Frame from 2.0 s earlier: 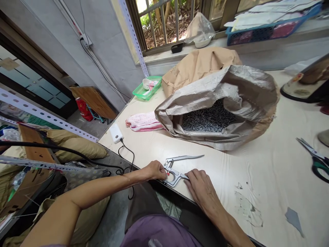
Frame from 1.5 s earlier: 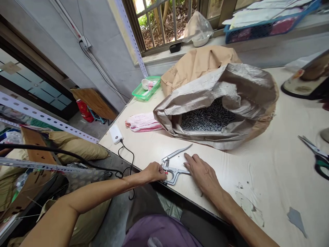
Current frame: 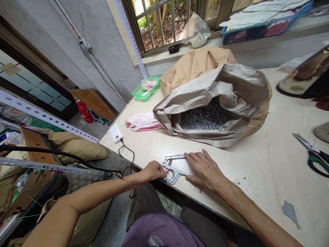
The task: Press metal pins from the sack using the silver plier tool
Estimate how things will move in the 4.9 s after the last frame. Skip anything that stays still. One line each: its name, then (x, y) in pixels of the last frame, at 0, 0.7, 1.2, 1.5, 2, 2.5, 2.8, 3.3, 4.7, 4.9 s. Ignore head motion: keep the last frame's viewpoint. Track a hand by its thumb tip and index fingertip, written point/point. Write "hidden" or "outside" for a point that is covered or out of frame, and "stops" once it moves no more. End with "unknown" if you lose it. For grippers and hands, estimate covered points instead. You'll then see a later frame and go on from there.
silver plier tool: (176, 169) (180, 169) (188, 167) (188, 166) (179, 166) (179, 164) (183, 162) (208, 169) hidden (205, 174)
left hand: (166, 175)/(163, 177) (181, 180)/(180, 160) (189, 175)/(186, 162) (190, 169)/(184, 165) (169, 156)/(168, 145) (157, 160)/(159, 166) (159, 158)/(162, 163) (174, 154)/(176, 157) (186, 118)/(191, 120) (183, 139)/(184, 140)
right hand: (187, 172)/(182, 155) (189, 173)/(183, 155) (199, 170)/(193, 163) (198, 166)/(197, 170) (191, 174)/(189, 161) (192, 173)/(192, 176) (198, 174)/(197, 172) (225, 187)/(224, 187) unknown

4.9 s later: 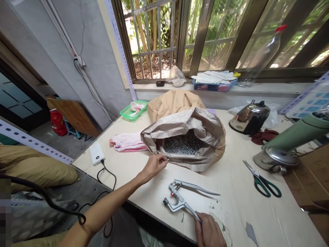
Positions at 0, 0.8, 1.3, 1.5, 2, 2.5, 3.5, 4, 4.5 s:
silver plier tool: (184, 198) (176, 199) (176, 199) (176, 199) (175, 198) stops
small metal pin: (168, 160) (160, 188) (163, 190) (164, 191) (161, 197) (162, 198) (160, 206) (161, 206) (162, 204)
left hand: (165, 161)/(166, 163) (160, 190)/(158, 189) (164, 191)/(161, 191) (165, 191)/(161, 193) (160, 196)/(161, 200) (161, 199)/(161, 202) (163, 209)/(155, 213) (164, 207)/(158, 210) (165, 204)/(160, 208)
right hand: (196, 221)/(193, 213) (189, 215)/(188, 204) (184, 207)/(184, 196) (184, 209)/(182, 207) (187, 213)/(179, 203) (185, 209)/(179, 203) (183, 212)/(176, 208) stops

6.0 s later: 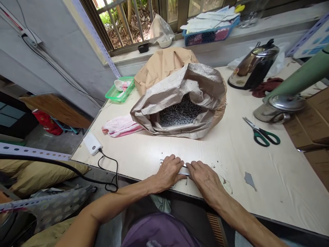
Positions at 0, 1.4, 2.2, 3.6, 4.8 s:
silver plier tool: (184, 169) (175, 169) (175, 169) (174, 172) (172, 170)
left hand: (186, 176)/(182, 167) (157, 189)/(158, 189) (165, 125)/(169, 128) (162, 175)/(160, 178) (161, 178)/(158, 181)
right hand: (194, 171)/(187, 169) (189, 177)/(185, 175) (191, 179)/(185, 172) (192, 184)/(183, 174) (189, 177)/(183, 177)

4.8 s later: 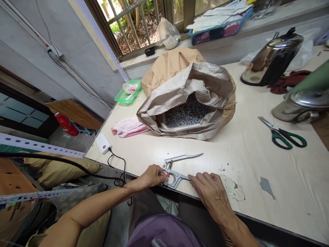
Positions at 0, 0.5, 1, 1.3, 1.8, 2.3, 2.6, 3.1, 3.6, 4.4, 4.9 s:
silver plier tool: (178, 172) (178, 172) (186, 172) (188, 171) (183, 166) (189, 167) (181, 171) (176, 168) (177, 168) (177, 170) (177, 171)
small metal pin: hidden hidden hidden hidden hidden hidden hidden hidden (162, 160) (166, 173) (167, 175)
left hand: (167, 180)/(164, 183) (168, 179)/(163, 182) (184, 183)/(187, 161) (187, 177)/(186, 171) (189, 180)/(194, 171) (190, 165)/(194, 161) (175, 123)/(177, 125) (177, 121)/(179, 118) (161, 163)/(161, 161) (165, 172)/(165, 175) (166, 175)/(166, 179)
right hand: (196, 179)/(190, 179) (189, 177)/(189, 156) (192, 175)/(191, 164) (194, 170)/(193, 174) (197, 168)/(192, 161) (201, 152)/(196, 155) (203, 155)/(195, 156) (203, 155)/(194, 153) (202, 158)/(193, 152) (191, 182)/(181, 174) (191, 184)/(181, 173)

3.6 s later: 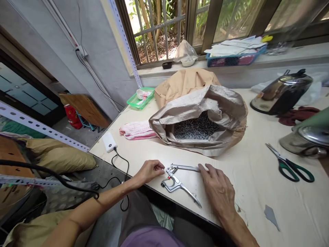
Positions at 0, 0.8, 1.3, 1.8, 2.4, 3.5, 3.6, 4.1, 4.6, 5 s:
silver plier tool: (180, 180) (180, 182) (180, 183) (177, 183) (177, 183) (186, 185) (186, 186) (187, 186) (179, 183) (179, 183)
small metal pin: (165, 169) (168, 183) (168, 186) (166, 186) (166, 186) hidden hidden hidden hidden hidden
left hand: (164, 172)/(164, 170) (168, 182)/(167, 185) (167, 185)/(166, 189) (166, 187)/(163, 190) (166, 186)/(162, 190) (184, 196)/(187, 175) (184, 194)/(187, 178) (187, 191)/(183, 183) (166, 176)/(165, 177) (168, 194)/(167, 194)
right hand: (207, 175)/(198, 167) (193, 197)/(183, 187) (192, 199)/(183, 186) (188, 193)/(183, 192) (186, 190)/(186, 167) (193, 191)/(192, 176) (195, 191)/(192, 178) (197, 188)/(191, 185) (205, 187)/(194, 174) (201, 174)/(192, 170)

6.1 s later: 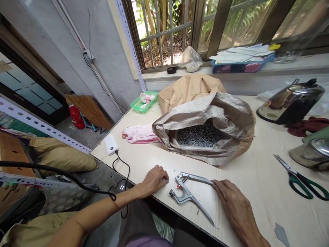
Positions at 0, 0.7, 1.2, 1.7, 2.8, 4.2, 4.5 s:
silver plier tool: (190, 191) (187, 189) (188, 190) (188, 192) (184, 194) (182, 193) (181, 193)
left hand: (165, 179)/(166, 180) (162, 154)/(164, 155) (152, 208)/(164, 204) (168, 191)/(171, 190) (182, 141)/(183, 144) (169, 194)/(166, 195) (167, 197)/(164, 198)
right hand: (215, 185)/(210, 182) (216, 187)/(208, 185) (217, 188)/(209, 185) (218, 189)/(208, 183) (209, 186)/(200, 183) (196, 208)/(187, 200) (196, 208)/(187, 199)

